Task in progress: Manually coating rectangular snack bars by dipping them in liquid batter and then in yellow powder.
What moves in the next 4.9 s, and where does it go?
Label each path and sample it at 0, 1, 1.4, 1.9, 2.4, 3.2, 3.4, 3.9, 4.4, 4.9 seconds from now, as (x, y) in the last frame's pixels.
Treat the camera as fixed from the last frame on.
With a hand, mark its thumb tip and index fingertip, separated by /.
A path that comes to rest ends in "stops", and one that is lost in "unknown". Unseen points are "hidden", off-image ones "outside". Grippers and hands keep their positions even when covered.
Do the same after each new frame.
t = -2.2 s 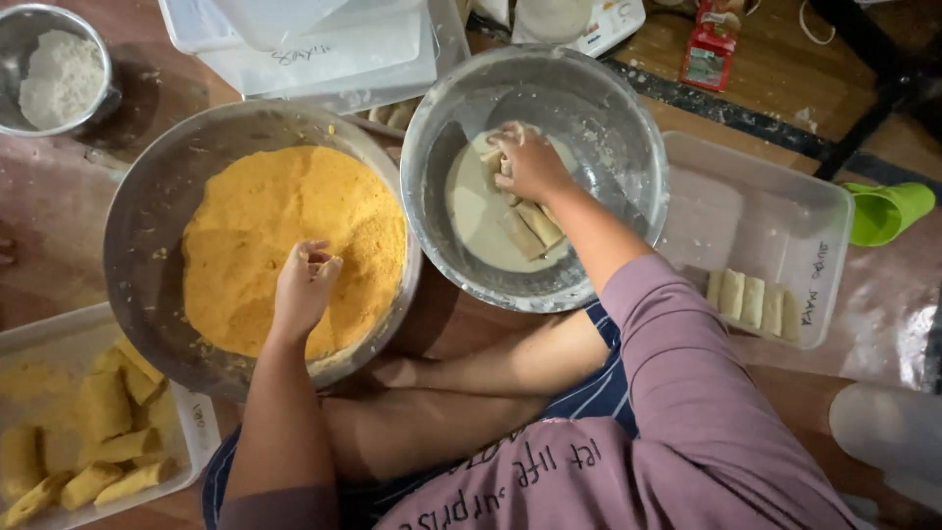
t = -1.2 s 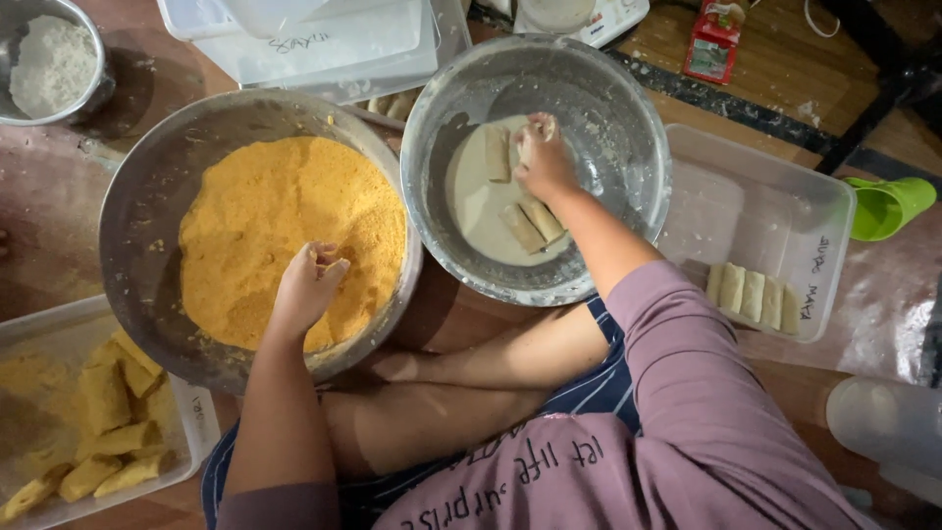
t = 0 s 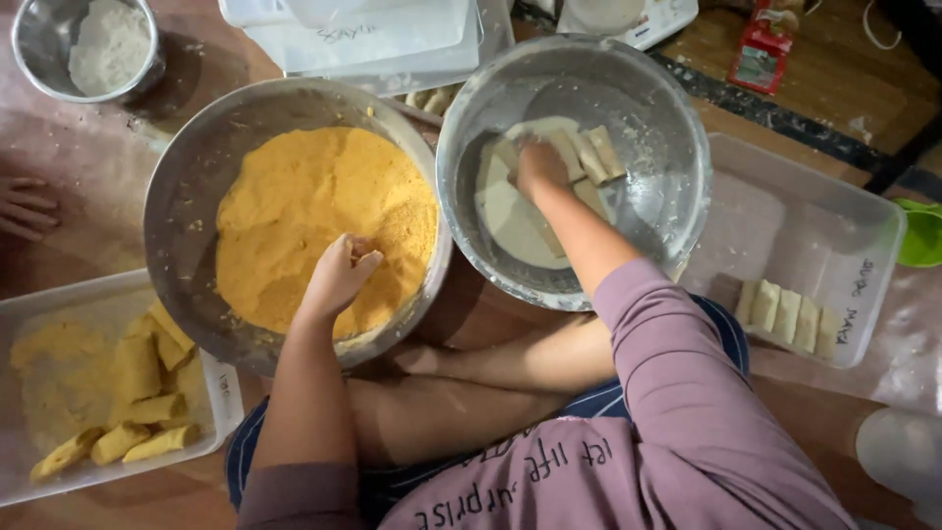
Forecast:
rolled snack bar: (509, 155) (409, 247) (392, 248) (395, 279) (340, 187) (324, 186) stops
rolled snack bar: (565, 153) (565, 153) (565, 153) (555, 160) (573, 136) (377, 237) (382, 253) (410, 248) (385, 185) (384, 175)
rolled snack bar: (589, 158) (589, 158) (589, 158) (589, 158) (589, 158) (589, 158) (589, 158) (581, 151) (569, 140) (409, 247)
left hand: (379, 259)/(366, 255) (393, 229)/(388, 235) (407, 241)/(380, 236) (421, 266)/(395, 255) (359, 225)/(319, 217) (392, 246)/(366, 239) (361, 226)/(334, 237) (409, 275)/(396, 240) (377, 225)/(345, 210) (385, 233)/(391, 246)
right hand: (510, 168)/(528, 145) (442, 197)/(432, 198) (572, 154)/(577, 147) (559, 169)/(570, 147) (555, 136)/(567, 115) (584, 124)/(579, 116) (599, 146)/(601, 139) (561, 168)/(572, 138) (553, 129)/(561, 115) (424, 218)/(412, 218)

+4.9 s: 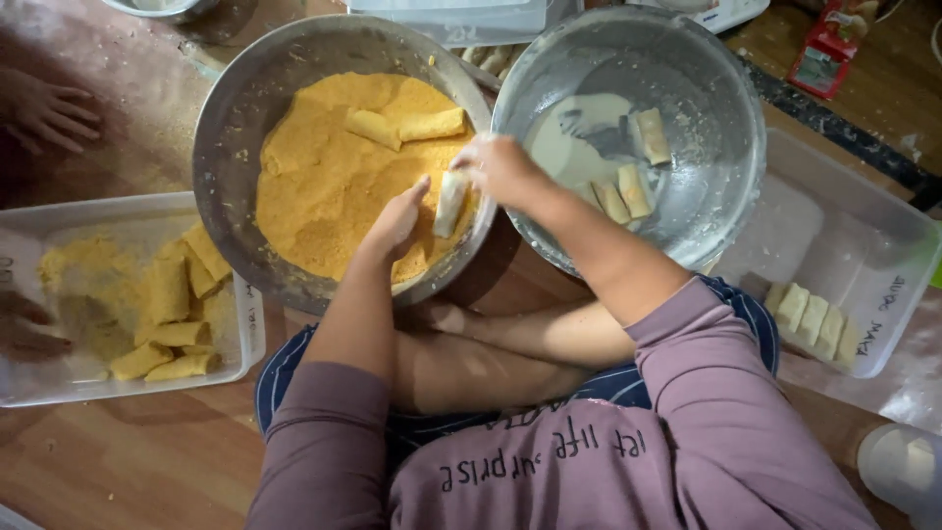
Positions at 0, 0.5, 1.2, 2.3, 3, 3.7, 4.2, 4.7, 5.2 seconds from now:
rolled snack bar: (449, 203) (439, 205) (442, 210) (334, 157) stops
rolled snack bar: (652, 135) (657, 133) (646, 120) (440, 201) (452, 207) (353, 145) stops
rolled snack bar: (590, 202) (590, 202) (590, 202) (590, 202) (598, 171) (462, 211) (432, 197) (441, 202) (370, 139)
rolled snack bar: (611, 200) (611, 200) (611, 200) (611, 200) (611, 200) (611, 200) (611, 200) (608, 194) (539, 150)
left hand: (426, 187)/(428, 203) (424, 173)/(407, 179) (457, 214)/(435, 211) (432, 175)/(408, 179) (450, 228)/(441, 203) (443, 176)/(427, 207) (417, 171)/(392, 174) (457, 222)/(434, 207) (432, 217)/(410, 228)
right hand: (469, 174)/(458, 173) (672, 129)/(678, 118) (644, 116)/(657, 106) (613, 183)/(618, 176) (597, 190)/(605, 174) (480, 188)/(472, 181) (613, 184)/(615, 175) (611, 210)/(614, 188) (537, 181)/(544, 121)

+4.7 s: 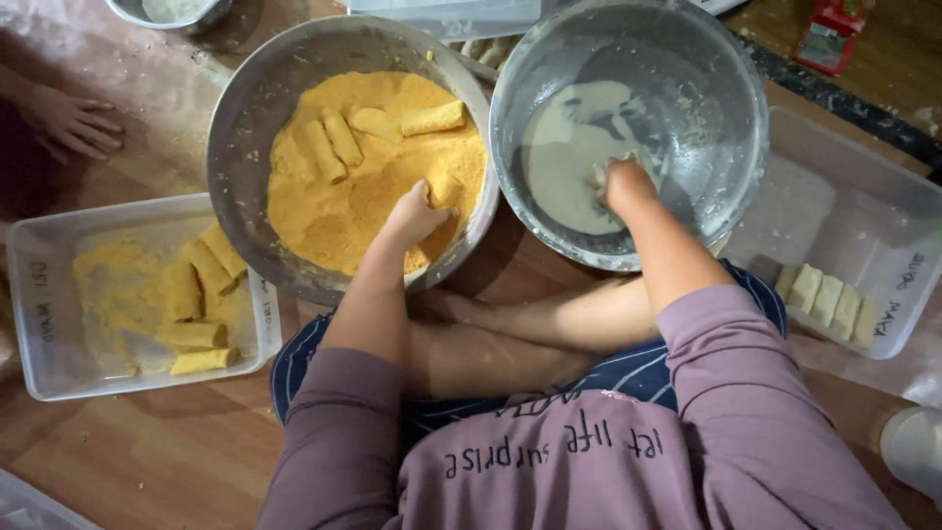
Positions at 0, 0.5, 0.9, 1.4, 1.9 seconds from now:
rolled snack bar: (439, 193) (365, 131) stops
rolled snack bar: (605, 178) (528, 133) (443, 202) stops
rolled snack bar: (636, 174) (636, 174) (634, 171) (631, 169) (621, 152)
left hand: (454, 212)/(431, 198) (431, 209)/(410, 220) (466, 210)/(440, 200) (413, 169)/(407, 185) (448, 216)/(435, 214)
right hand: (611, 195)/(613, 174) (531, 166)/(536, 105) (552, 120)/(546, 116) (635, 173)/(643, 170) (634, 142)/(625, 140)

